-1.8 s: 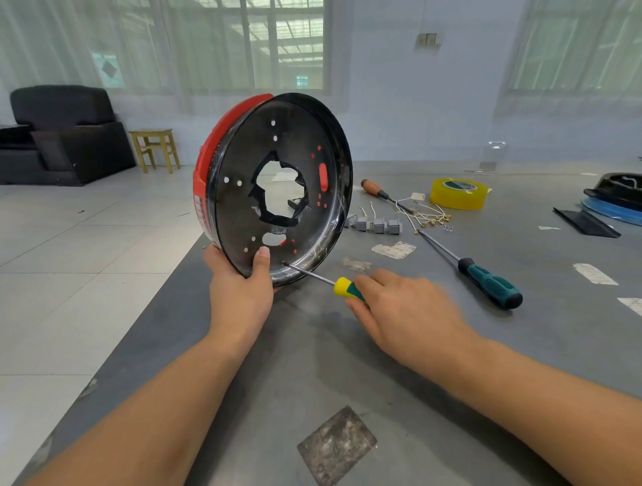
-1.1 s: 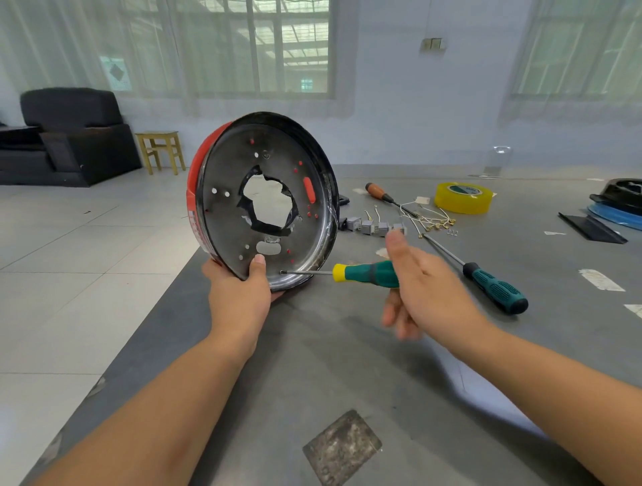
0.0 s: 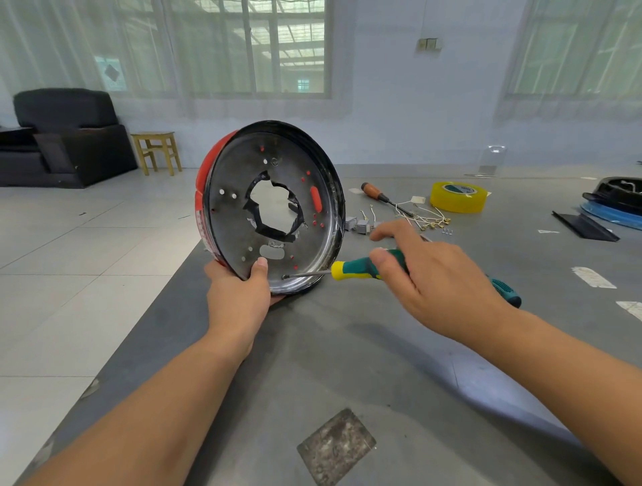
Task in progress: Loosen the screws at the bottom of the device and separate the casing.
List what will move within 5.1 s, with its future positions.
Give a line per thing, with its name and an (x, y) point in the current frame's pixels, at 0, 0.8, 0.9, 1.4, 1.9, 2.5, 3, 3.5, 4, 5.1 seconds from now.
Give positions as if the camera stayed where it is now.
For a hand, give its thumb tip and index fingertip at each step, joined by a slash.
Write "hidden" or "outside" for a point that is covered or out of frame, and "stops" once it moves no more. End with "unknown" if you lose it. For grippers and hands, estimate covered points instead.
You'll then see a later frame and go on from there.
round black and silver metal base plate: (273, 207) (274, 207) (274, 207) (274, 207) (274, 207) (274, 207) (272, 207) (270, 205) (284, 200) (283, 204)
yellow and green screwdriver: (344, 270) (344, 269) (344, 268) (347, 268) (350, 264) (360, 262) (367, 256) (367, 290) (365, 306) (365, 306)
small metal screw: hidden hidden hidden (284, 278) (284, 278) (285, 277) (283, 278) (284, 277) (297, 275) (345, 249)
left hand: (259, 259)/(236, 258) (262, 257)/(238, 257) (262, 257)/(238, 256) (258, 257)/(237, 257) (258, 256)/(238, 256) (259, 254)/(239, 255) (256, 255)/(236, 255) (258, 255)/(240, 253) (269, 254)/(253, 248) (267, 254)/(248, 251)
right hand: (374, 251)/(370, 233) (373, 268)/(371, 238) (372, 275)/(372, 238) (375, 260)/(370, 235) (382, 247)/(372, 229) (391, 269)/(386, 247) (404, 264)/(396, 245) (402, 295)/(388, 274) (341, 281)/(345, 282) (334, 260)/(337, 257)

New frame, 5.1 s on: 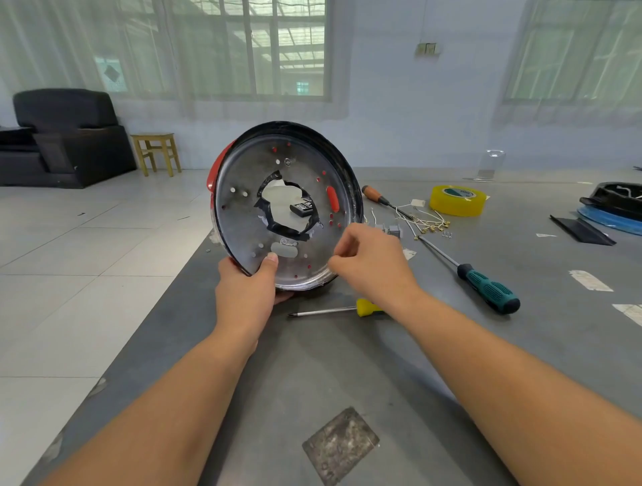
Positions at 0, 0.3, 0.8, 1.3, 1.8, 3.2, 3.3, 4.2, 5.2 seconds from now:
round black and silver metal base plate: (287, 206) (285, 208) (290, 209) (288, 208) (288, 209) (306, 227) (297, 225) (305, 227) (359, 240)
red plastic casing ring: (214, 172) (213, 175) (223, 177) (222, 180) (223, 178) hidden hidden (279, 311) (276, 219)
yellow and green screwdriver: (367, 307) (367, 307) (367, 307) (367, 307) (367, 307) (367, 307) (368, 306) (490, 264) (586, 231)
small metal screw: (347, 251) (361, 244) (415, 240) (452, 237) (454, 238) hidden hidden hidden hidden
left hand: (270, 255)/(251, 252) (268, 253)/(250, 251) (276, 251)/(262, 247) (275, 251)/(262, 243) (275, 252)/(262, 246) (260, 251)/(262, 247) (255, 252)/(258, 246) (264, 250)/(264, 244) (239, 216)/(246, 234)
right hand: (336, 262)/(340, 259) (370, 252)/(363, 244) (485, 240)/(484, 239) (451, 235)/(457, 238) (455, 240)/(458, 236) (366, 240)/(375, 261) (366, 285)/(371, 276) (483, 266)/(484, 274) (422, 266)/(409, 257)

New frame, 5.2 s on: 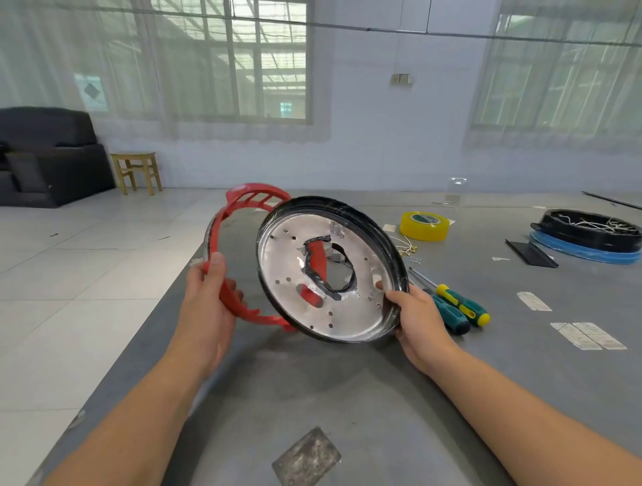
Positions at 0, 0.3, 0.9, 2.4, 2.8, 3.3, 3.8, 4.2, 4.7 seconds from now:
round black and silver metal base plate: (331, 269) (357, 251) (359, 251) (366, 301) (365, 316) stops
red plastic casing ring: (251, 256) (253, 240) (244, 313) (219, 320) (219, 320) (222, 315) (212, 322) (216, 313) (217, 311)
left hand: (218, 252)/(224, 269) (255, 256)/(241, 235) (253, 334)/(236, 350) (301, 287)/(304, 279) (330, 336)/(311, 296) (259, 347)/(256, 335) (239, 368)/(242, 329) (265, 341)/(267, 323) (244, 346)/(254, 324)
right hand: (386, 292)/(374, 285) (402, 291)/(392, 279) (403, 290)/(394, 277) (442, 315)/(424, 293) (382, 379)/(375, 318) (388, 380)/(374, 322) (371, 376)/(363, 321) (354, 375)/(352, 325) (399, 294)/(397, 282)

